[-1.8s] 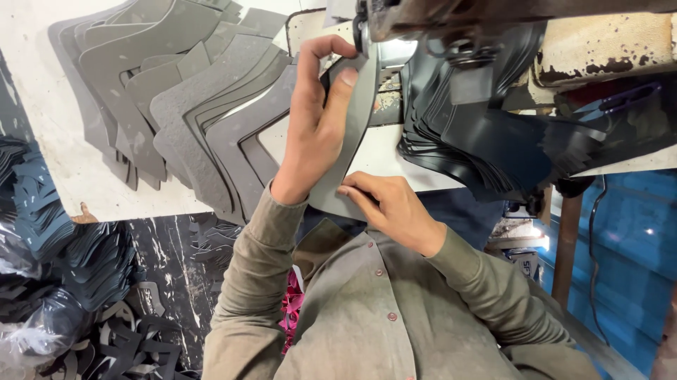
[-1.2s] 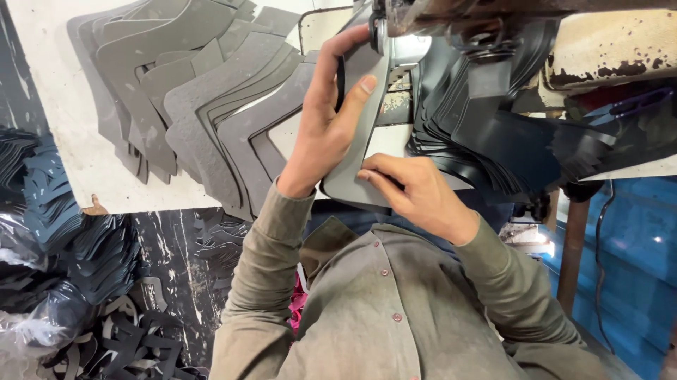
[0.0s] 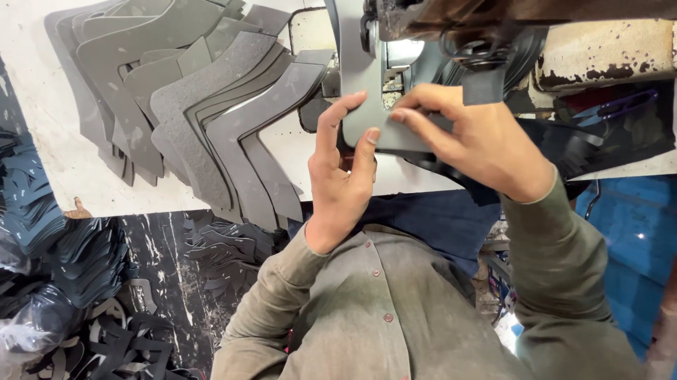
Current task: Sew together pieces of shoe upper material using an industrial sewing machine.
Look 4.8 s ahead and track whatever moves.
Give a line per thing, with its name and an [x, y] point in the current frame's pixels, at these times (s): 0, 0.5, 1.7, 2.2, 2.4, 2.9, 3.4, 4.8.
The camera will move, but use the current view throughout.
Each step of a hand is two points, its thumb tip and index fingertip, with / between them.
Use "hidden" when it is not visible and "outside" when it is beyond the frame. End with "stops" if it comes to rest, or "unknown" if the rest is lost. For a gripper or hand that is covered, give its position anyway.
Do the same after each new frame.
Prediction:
gray L-shaped lining piece: [363, 90] [382, 76] [353, 67] [353, 39] [346, 24] [338, 19] stops
black shoe upper piece: [397, 153] [402, 106] [329, 50] [329, 52] hidden hidden hidden hidden
black shoe upper piece: [530, 128] [530, 128] [530, 128] [530, 128] [530, 128] [530, 128] [530, 128] [504, 122]
left hand: [375, 134]/[359, 97] [368, 77]/[353, 42] [356, 87]/[351, 49] [361, 55]/[358, 32] [362, 35]/[359, 17] [336, 51]/[323, 21] [339, 130]/[331, 114] [211, 139]/[181, 111]
right hand: [405, 114]/[400, 105] [423, 76]/[439, 63] [380, 89]/[375, 91] [383, 78]/[377, 77] [389, 75]/[379, 74] [524, 21]/[525, 15] [503, 14]/[511, 4] [491, 112]/[502, 113]

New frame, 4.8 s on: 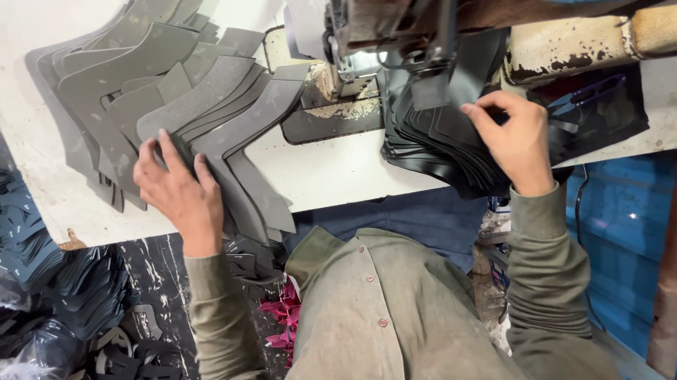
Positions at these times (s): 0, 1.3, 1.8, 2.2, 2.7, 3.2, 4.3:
gray L-shaped lining piece: [171, 116] [293, 167] [333, 177] [325, 165] [330, 160] [341, 127] [354, 89]
black shoe upper piece: [471, 111] [319, 245] [303, 147] [305, 103] [309, 101] stops
left hand: [202, 157]/[171, 132] [298, 190]/[307, 175] [330, 129]/[329, 85] [333, 102]/[334, 72] [346, 99]/[331, 61] [345, 94]/[327, 58] [340, 95]/[319, 59]
right hand: [469, 106]/[480, 107] [326, 202]/[324, 198] [349, 215]/[344, 209] [333, 202]/[331, 200] [350, 183]/[346, 178] [366, 148]/[362, 144] [385, 79]/[405, 70]

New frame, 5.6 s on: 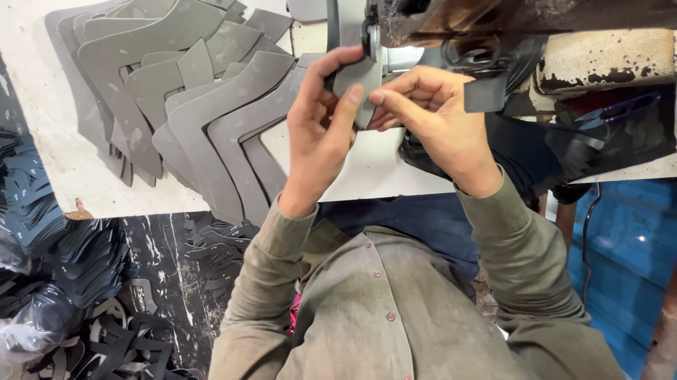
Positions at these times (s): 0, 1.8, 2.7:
gray L-shaped lining piece: [358, 79] [357, 8] [357, 8]
black shoe upper piece: [332, 37] [315, 6] [315, 6]
gray L-shaped lining piece: [196, 109] [196, 109] [151, 127]
black shoe upper piece: [508, 139] [508, 139] [532, 113]
left hand: [361, 93]/[357, 54] [319, 144]/[314, 126] [154, 146]/[156, 143]
right hand: [384, 95]/[378, 98] [605, 118]/[611, 97] [547, 105]/[551, 106]

